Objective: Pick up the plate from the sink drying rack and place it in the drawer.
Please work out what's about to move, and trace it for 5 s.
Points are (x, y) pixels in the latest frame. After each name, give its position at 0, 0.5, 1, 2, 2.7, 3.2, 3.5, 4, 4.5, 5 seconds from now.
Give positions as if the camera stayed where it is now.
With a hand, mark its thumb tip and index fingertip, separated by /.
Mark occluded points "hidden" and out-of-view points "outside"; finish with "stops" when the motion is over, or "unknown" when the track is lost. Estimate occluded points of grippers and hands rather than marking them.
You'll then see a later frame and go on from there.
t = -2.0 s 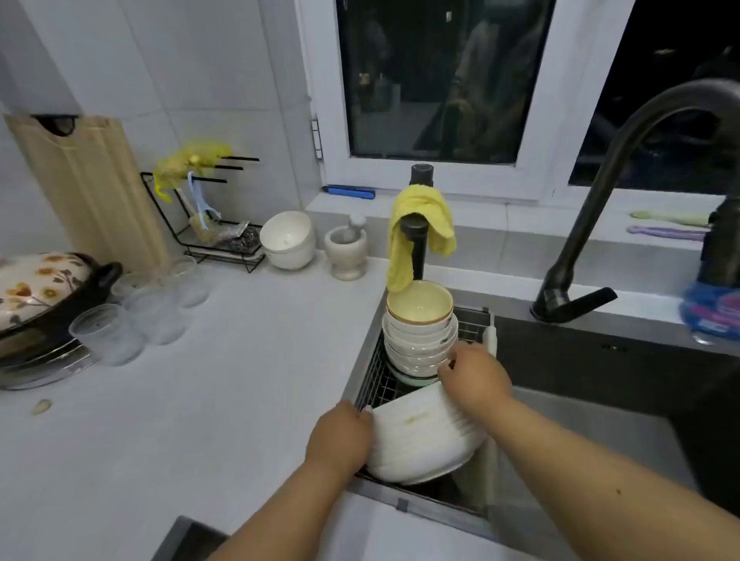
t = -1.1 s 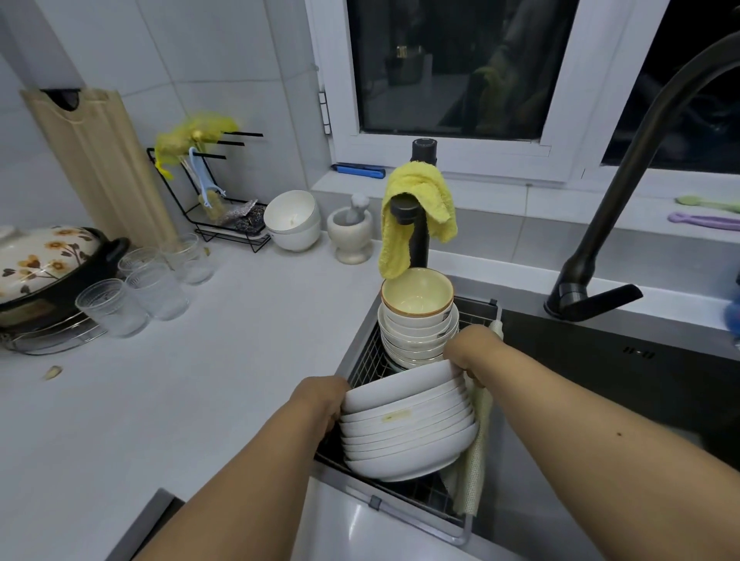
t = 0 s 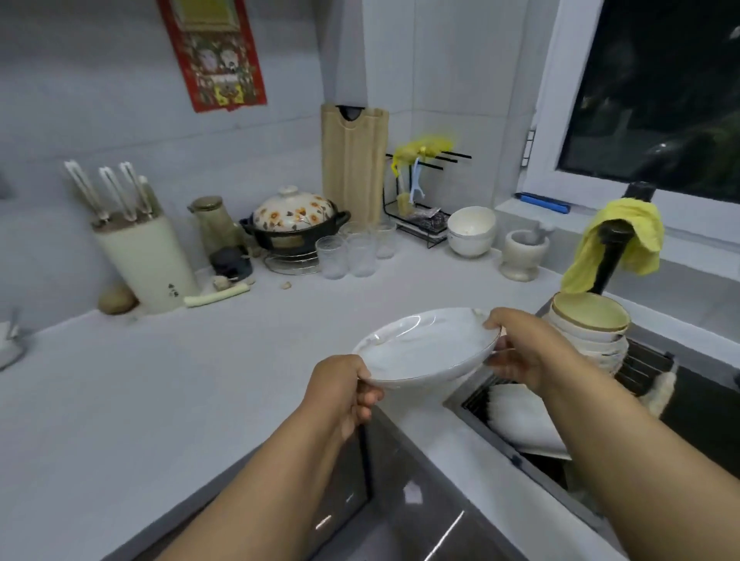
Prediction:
white marbled plate: (425, 347) outside outside outside outside outside outside outside outside outside
left hand: (366, 382)/(380, 375) outside outside unknown
right hand: (485, 330)/(484, 332) (96, 548)/(88, 536) outside outside outside outside outside outside unknown

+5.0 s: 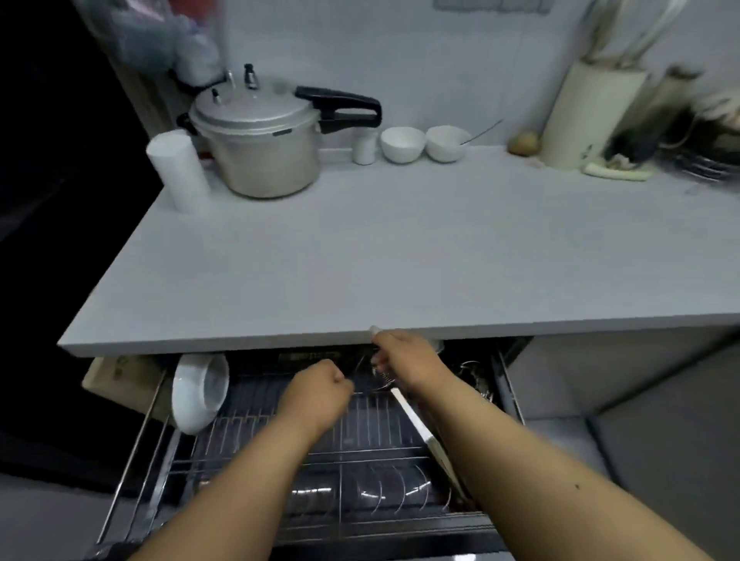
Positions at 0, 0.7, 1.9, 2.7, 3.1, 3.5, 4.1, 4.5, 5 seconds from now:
white marbled plate: hidden outside outside outside outside outside (651, 367) (390, 425) (248, 424)
left hand: (344, 379)/(345, 385) outside outside outside outside outside (517, 366)/(472, 362) (287, 444)/(234, 435) (179, 486)/(126, 479)
right hand: (369, 328)/(373, 353) outside outside outside outside outside (693, 332)/(669, 330) (435, 390)/(430, 390) (271, 404)/(283, 374)

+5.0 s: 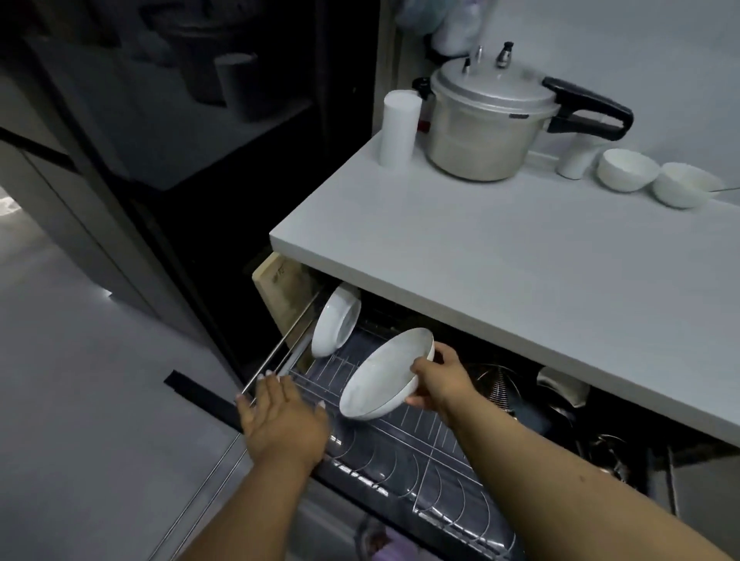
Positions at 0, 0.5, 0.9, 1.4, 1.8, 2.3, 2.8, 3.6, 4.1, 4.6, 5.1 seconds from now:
white marbled plate: (386, 374) (359, 341) (350, 339) (342, 335) (344, 326) stops
left hand: (318, 395)/(280, 365) (303, 377)/(258, 359) (301, 376)/(258, 357) (302, 408)/(265, 396) (300, 401)/(263, 382) (364, 365)/(346, 354) (583, 417)/(560, 417) outside unknown
right hand: (413, 368)/(427, 346) (367, 323)/(381, 308) (350, 304)/(351, 321) (340, 297)/(343, 320) (342, 314)/(365, 313) (418, 314)/(412, 333) (738, 355)/(706, 372) unknown

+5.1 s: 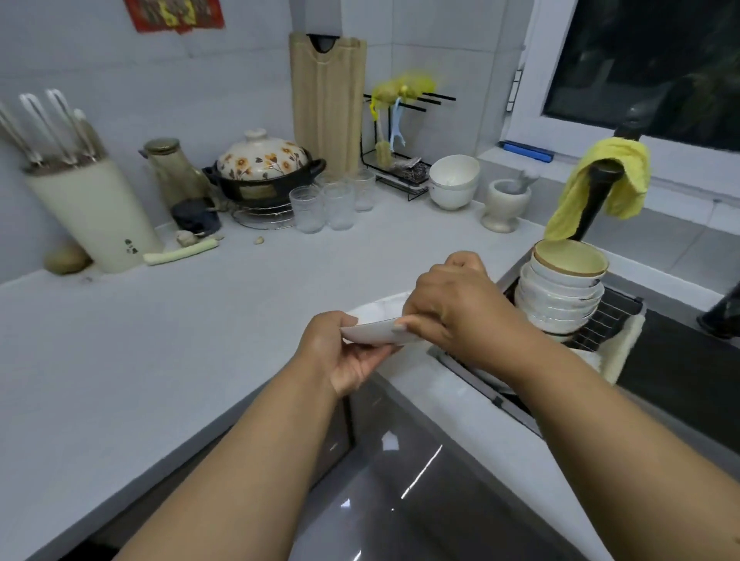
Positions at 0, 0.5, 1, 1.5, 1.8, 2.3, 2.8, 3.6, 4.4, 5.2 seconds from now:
white marbled plate: (384, 320) (152, 442) outside hidden hidden outside outside hidden hidden hidden
left hand: (363, 330)/(383, 324) (102, 451)/(138, 434) outside unknown
right hand: (393, 320)/(409, 326) (263, 320)/(284, 325) outside outside outside outside outside outside outside (198, 423)/(193, 440)

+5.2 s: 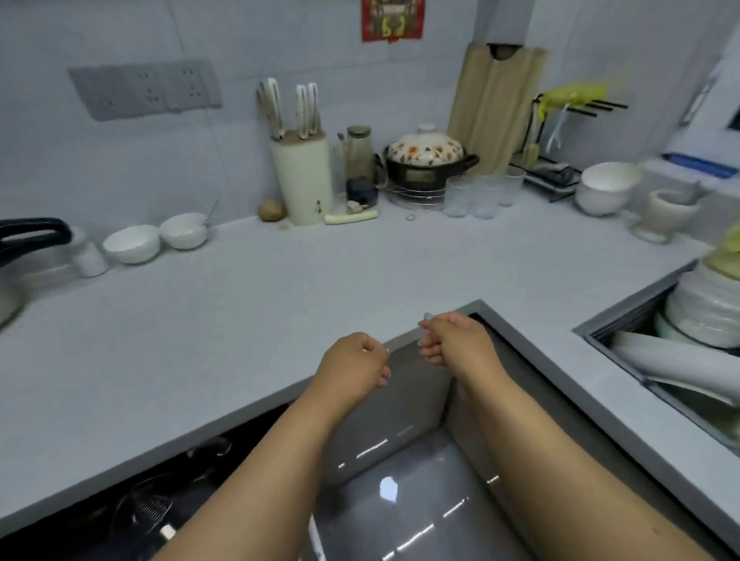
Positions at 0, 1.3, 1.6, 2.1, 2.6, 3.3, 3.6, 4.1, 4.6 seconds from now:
white marbled plate: (682, 348) (682, 348) (682, 348) (675, 343) (686, 340) (690, 303) (626, 305) (460, 319) (214, 475)
left hand: (382, 350)/(387, 359) (631, 309)/(634, 317) (628, 311)/(633, 316) (625, 313)/(629, 318) (644, 303)/(635, 321) (632, 287)/(637, 289) (569, 283)/(580, 290) (401, 321)/(417, 320) (101, 534)/(133, 524)
right hand: (425, 318)/(420, 329) (665, 335)/(701, 356) (666, 327)/(684, 345) (684, 331)/(694, 346) (698, 311)/(726, 329) outside (722, 253)/(714, 282) (512, 287)/(489, 286) (270, 412)/(245, 416)

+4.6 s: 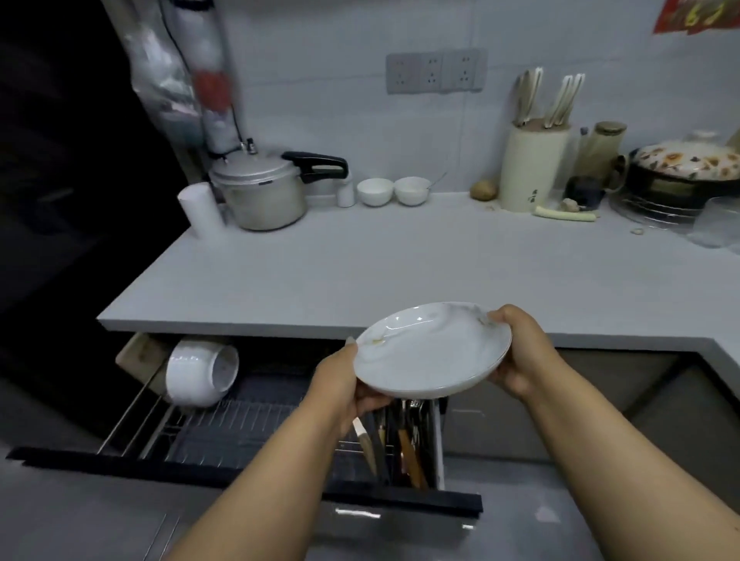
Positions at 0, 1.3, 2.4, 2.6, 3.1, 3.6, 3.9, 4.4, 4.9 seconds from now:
white marbled plate: (431, 349) (221, 380) (217, 378) (214, 378) (218, 374) (218, 374) (218, 374) (218, 374) hidden
left hand: (375, 341)/(385, 348) (152, 397)/(124, 389) (150, 399)/(133, 387) (153, 398)/(132, 388) (152, 405)/(148, 395) (161, 411)/(167, 412) (222, 399)/(225, 403) (402, 367)/(406, 369) (733, 406)/(738, 410)
right hand: (487, 324)/(467, 320) (226, 362)/(238, 353) (204, 352)/(214, 361) (200, 350)/(217, 359) (176, 353)/(186, 361) (210, 353)/(207, 363) (278, 344)/(270, 355) (462, 327)/(449, 342) outside

